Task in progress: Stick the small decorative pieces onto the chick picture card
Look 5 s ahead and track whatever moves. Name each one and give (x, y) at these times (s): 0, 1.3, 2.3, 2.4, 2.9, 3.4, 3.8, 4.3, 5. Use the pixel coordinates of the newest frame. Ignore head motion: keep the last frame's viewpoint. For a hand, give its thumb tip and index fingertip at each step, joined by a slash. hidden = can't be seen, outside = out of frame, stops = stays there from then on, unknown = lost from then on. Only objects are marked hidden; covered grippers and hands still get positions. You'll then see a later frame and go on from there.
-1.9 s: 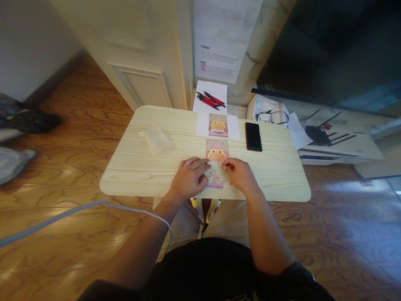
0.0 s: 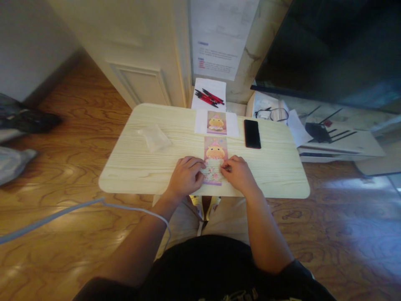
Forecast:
purple puzzle edge strip: (212, 183) (212, 183) (212, 183) (212, 183) (218, 181) (215, 174) (216, 172) (217, 169) (216, 168)
left hand: (200, 173)/(206, 169) (203, 181)/(211, 178) (183, 168)/(191, 164) (185, 172)/(193, 169) (207, 195)/(217, 189) (199, 177)/(201, 170) (202, 173)/(204, 171) (202, 170)/(205, 167) (203, 170)/(205, 165)
right hand: (222, 169)/(222, 169) (219, 174)/(217, 173) (217, 173)/(208, 171) (216, 176)/(205, 175) (241, 172)/(231, 170) (225, 174)/(223, 170) (227, 173)/(226, 172) (228, 172)/(227, 169) (229, 170)/(226, 166)

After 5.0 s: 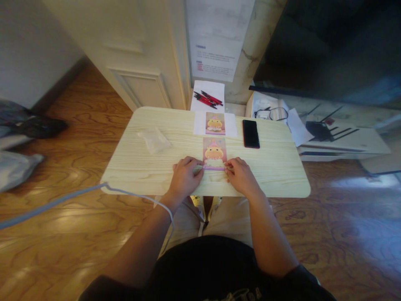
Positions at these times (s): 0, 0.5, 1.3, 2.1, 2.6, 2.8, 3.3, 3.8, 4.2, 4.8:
left hand: (202, 170)/(204, 166) (203, 173)/(205, 171) (205, 178)/(209, 171) (207, 170)/(205, 152) (210, 163)/(209, 149) (209, 166)/(209, 153) (211, 169)/(209, 153) (213, 175)/(214, 163) (230, 185)/(233, 175) (221, 179)/(221, 166)
right hand: (228, 170)/(225, 166) (225, 169)/(222, 168) (225, 169)/(221, 167) (234, 166)/(228, 162) (235, 163)/(229, 160) (235, 162)/(230, 159) (244, 167)/(235, 163) (234, 179)/(230, 175) (234, 179)/(231, 170) (243, 175)/(241, 169)

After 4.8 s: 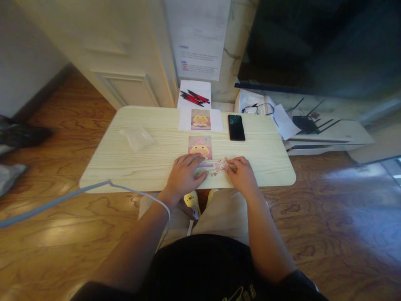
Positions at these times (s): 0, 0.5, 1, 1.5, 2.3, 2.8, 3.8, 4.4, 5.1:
small pink puzzle piece: hidden (225, 163) (199, 159) (193, 160) (196, 157) (192, 158) (194, 160) (193, 160) (205, 166)
left hand: (206, 172)/(206, 159) (195, 168)/(194, 153) (194, 168)/(194, 155) (193, 169)/(195, 155) (194, 169)/(194, 154) (193, 169)/(195, 154) (193, 168)/(193, 155) stops
right hand: (228, 168)/(226, 162) (228, 167)/(225, 165) (202, 161)/(196, 161) (199, 161)/(191, 162) (200, 159)/(193, 158) (199, 159)/(191, 158) (198, 161)/(193, 160) (198, 161)/(193, 164) (207, 170)/(206, 170)

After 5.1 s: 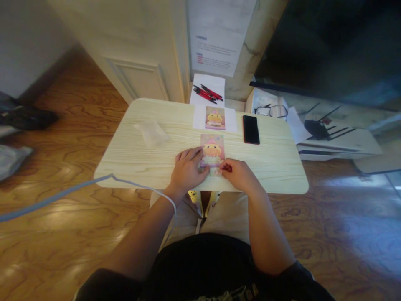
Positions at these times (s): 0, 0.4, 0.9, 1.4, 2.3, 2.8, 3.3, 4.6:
small pink puzzle piece: hidden hidden hidden hidden hidden hidden (232, 167) (222, 158)
right hand: (222, 171)/(221, 172) (227, 163)/(222, 160) (242, 162)/(237, 160) (246, 165)/(237, 163) (244, 162)/(240, 159) (245, 164)/(236, 158) (234, 170)/(233, 169) (226, 161)/(223, 159)

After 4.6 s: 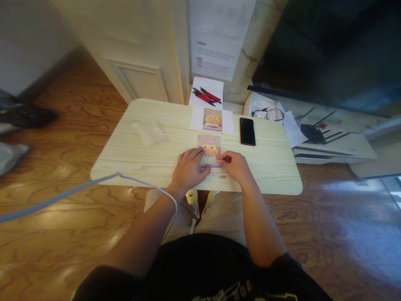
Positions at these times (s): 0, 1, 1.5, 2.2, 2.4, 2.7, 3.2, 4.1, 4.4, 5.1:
small pink puzzle piece: (218, 158) (218, 158) (229, 158) hidden hidden hidden hidden hidden hidden hidden
right hand: (222, 161)/(219, 159) (222, 159)/(221, 159) (232, 159)/(229, 157) (234, 164)/(229, 160) (237, 163)/(229, 160) (227, 166)/(225, 161) (231, 162)/(227, 160) stops

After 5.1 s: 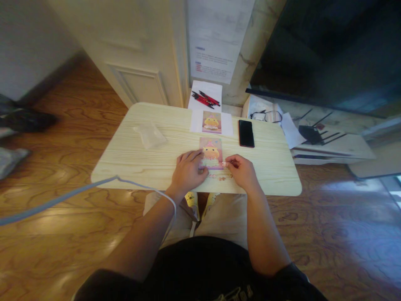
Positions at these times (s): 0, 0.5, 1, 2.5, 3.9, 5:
right hand: (227, 164)/(226, 162) (226, 163)/(224, 162) (224, 163)/(223, 161) (230, 160)/(227, 158) (234, 175)/(232, 174) (231, 165)/(229, 163)

